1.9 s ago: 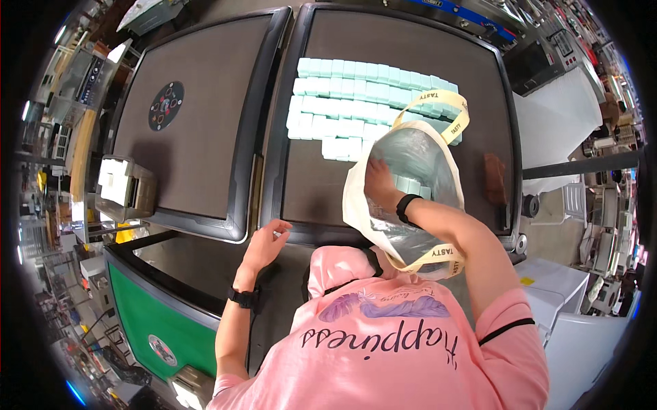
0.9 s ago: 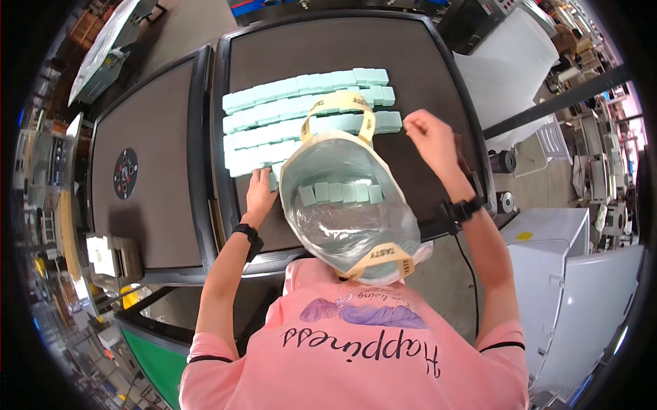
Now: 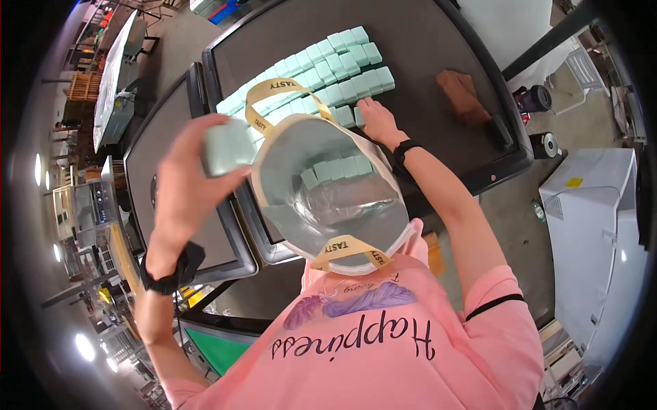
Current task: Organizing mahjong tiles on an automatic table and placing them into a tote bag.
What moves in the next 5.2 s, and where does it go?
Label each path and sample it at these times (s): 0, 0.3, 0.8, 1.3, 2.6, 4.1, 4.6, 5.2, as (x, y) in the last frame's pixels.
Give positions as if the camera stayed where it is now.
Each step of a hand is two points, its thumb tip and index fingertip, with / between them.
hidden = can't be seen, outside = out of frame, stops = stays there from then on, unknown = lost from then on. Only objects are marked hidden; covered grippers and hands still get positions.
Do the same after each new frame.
cream tote bag with yellow handles: (328, 193) (328, 193) (328, 193) (328, 193) (337, 193) (370, 175) (371, 184) (364, 183)
stack of mint green mahjong tiles: (228, 147) (365, 195) (377, 190) (387, 185) hidden hidden hidden hidden
stack of mint green mahjong tiles: (359, 116) (393, 126) (444, 161) (440, 158) (306, 153) hidden hidden hidden
left hand: (241, 167)/(227, 124) (360, 213)/(362, 186) (385, 198)/(385, 186) (378, 195)/(383, 172) (269, 203)/(273, 204) (286, 238)/(290, 232) (329, 262)/(333, 246) (318, 266)/(326, 253)
right hand: (368, 123)/(363, 109) (390, 136)/(396, 118) (436, 168)/(449, 152) (430, 165)/(443, 147) (321, 165)/(300, 143) (369, 197)/(364, 195) (353, 192)/(345, 178) (385, 176)/(377, 167)

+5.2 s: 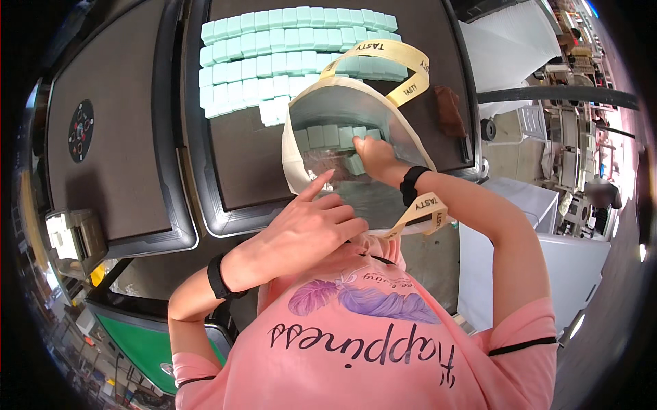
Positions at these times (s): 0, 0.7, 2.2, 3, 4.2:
stack of mint green mahjong tiles: (269, 114) (269, 114) hidden (313, 60) (324, 157)
stack of mint green mahjong tiles: hidden hidden (352, 90) (355, 95) (419, 169)
left hand: (344, 243)/(359, 228) (357, 254)/(363, 239) (250, 137)/(248, 123) (323, 91)/(359, 25) (328, 172)/(333, 141)
right hand: (366, 157)/(360, 147) (360, 195)/(359, 191) (358, 103)/(355, 80) (359, 105)/(362, 91) (412, 175)/(426, 164)

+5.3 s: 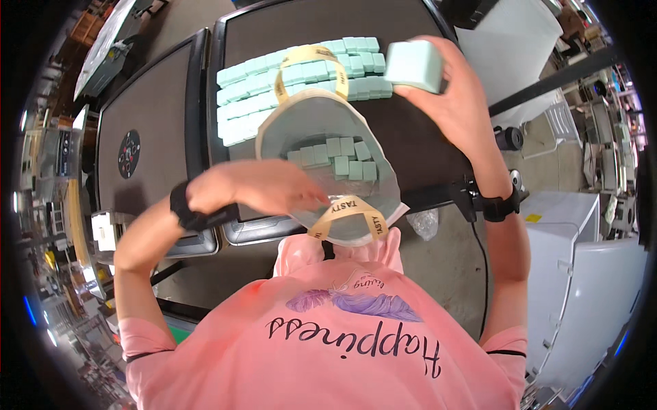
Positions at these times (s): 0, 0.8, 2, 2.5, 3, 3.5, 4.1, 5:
stack of mint green mahjong tiles: hidden (288, 136) hidden hidden (276, 163) (275, 171) (276, 172) (208, 119)
stack of mint green mahjong tiles: hidden hidden hidden hidden hidden (333, 112) (333, 112) (397, 121)
left hand: (317, 208)/(322, 203) (298, 265)/(312, 243) (287, 146)/(290, 127) (290, 143)/(289, 136) (280, 169)/(275, 155) (280, 182)/(273, 162) (278, 185)/(273, 162) (222, 134)/(211, 96)
right hand: (401, 92)/(415, 54) (330, 178)/(321, 170) (309, 169)/(306, 160) (375, 81)/(374, 84) (339, 123)/(337, 119) (341, 132)/(336, 114) (344, 132)/(340, 105) (392, 133)/(401, 112)

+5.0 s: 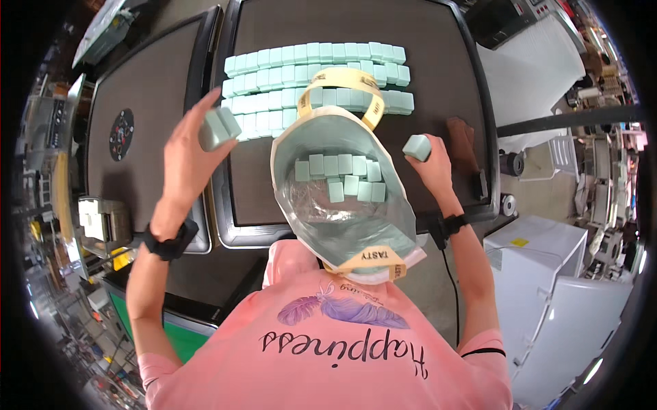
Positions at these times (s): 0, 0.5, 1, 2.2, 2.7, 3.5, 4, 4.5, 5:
stack of mint green mahjong tiles: (417, 148) (425, 199) (437, 226) (476, 177) hidden hidden hidden hidden hidden
left hand: (234, 143)/(224, 98) (310, 206)/(320, 182) (307, 203)/(306, 181) (322, 174)/(326, 170) (238, 222)/(246, 219) (245, 199)/(251, 192) (303, 147)/(306, 131) (304, 153)/(306, 138) (308, 154)/(308, 138)
right hand: (408, 157)/(421, 138) (412, 203)/(430, 190) (424, 226)/(442, 221) (461, 181)/(480, 165) (322, 191)/(314, 172) (317, 210)/(304, 203) (317, 192)/(319, 187) (373, 127)/(375, 125) (339, 148)/(330, 137)

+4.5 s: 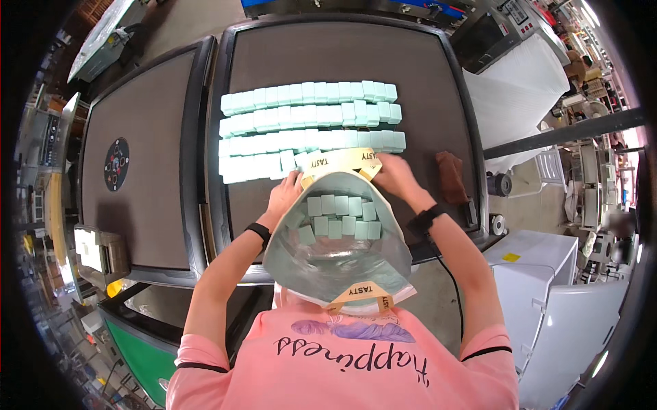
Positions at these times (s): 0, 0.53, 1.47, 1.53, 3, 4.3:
stack of mint green mahjong tiles: hidden hidden (321, 191) (322, 191) (319, 182) (362, 174)
left hand: (300, 191)/(301, 176) (304, 192)/(304, 177) (305, 199)/(307, 184) (304, 198)/(308, 184) (283, 190)/(290, 182) (270, 238)/(269, 228)
right hand: (367, 168)/(369, 164) (335, 187)/(325, 175) (334, 201)/(327, 182) (333, 201)/(326, 181) (325, 188)/(321, 174) (362, 175)/(363, 157)

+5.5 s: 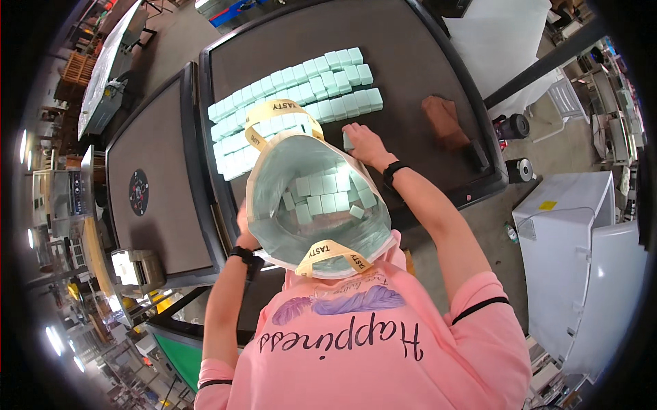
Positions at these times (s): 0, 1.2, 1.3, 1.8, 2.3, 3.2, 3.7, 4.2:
stack of mint green mahjong tiles: (348, 140) (434, 187) (431, 187) (426, 182) (427, 175) hidden hidden hidden
left hand: (262, 209)/(262, 202) (339, 220)/(340, 203) (342, 218)/(343, 203) (341, 225)/(341, 208) (347, 212)/(342, 209) (257, 264)/(260, 259) (262, 255)/(264, 249) (263, 249)/(266, 244)
right hand: (354, 149)/(347, 130) (426, 192)/(441, 176) (424, 192)/(438, 176) (418, 188)/(431, 169) (419, 180)/(431, 159) (349, 220)/(341, 213) (348, 221)/(339, 213) (354, 216)/(347, 210)

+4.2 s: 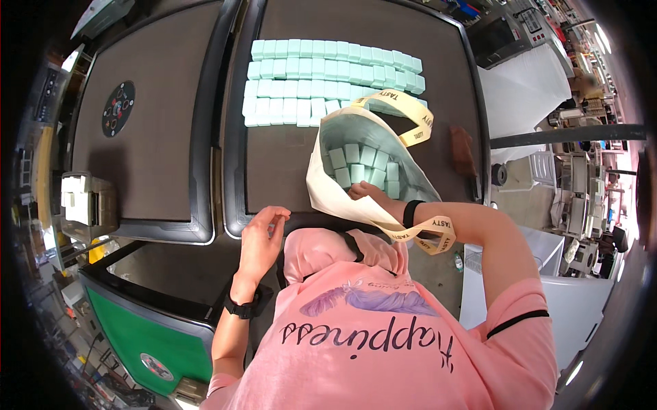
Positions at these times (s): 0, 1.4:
cream tote bag with yellow handles: (370, 169) (379, 182)
left hand: (283, 216)/(288, 210) (251, 126)/(253, 100)
right hand: (357, 205)/(352, 198) (433, 80)/(430, 85)

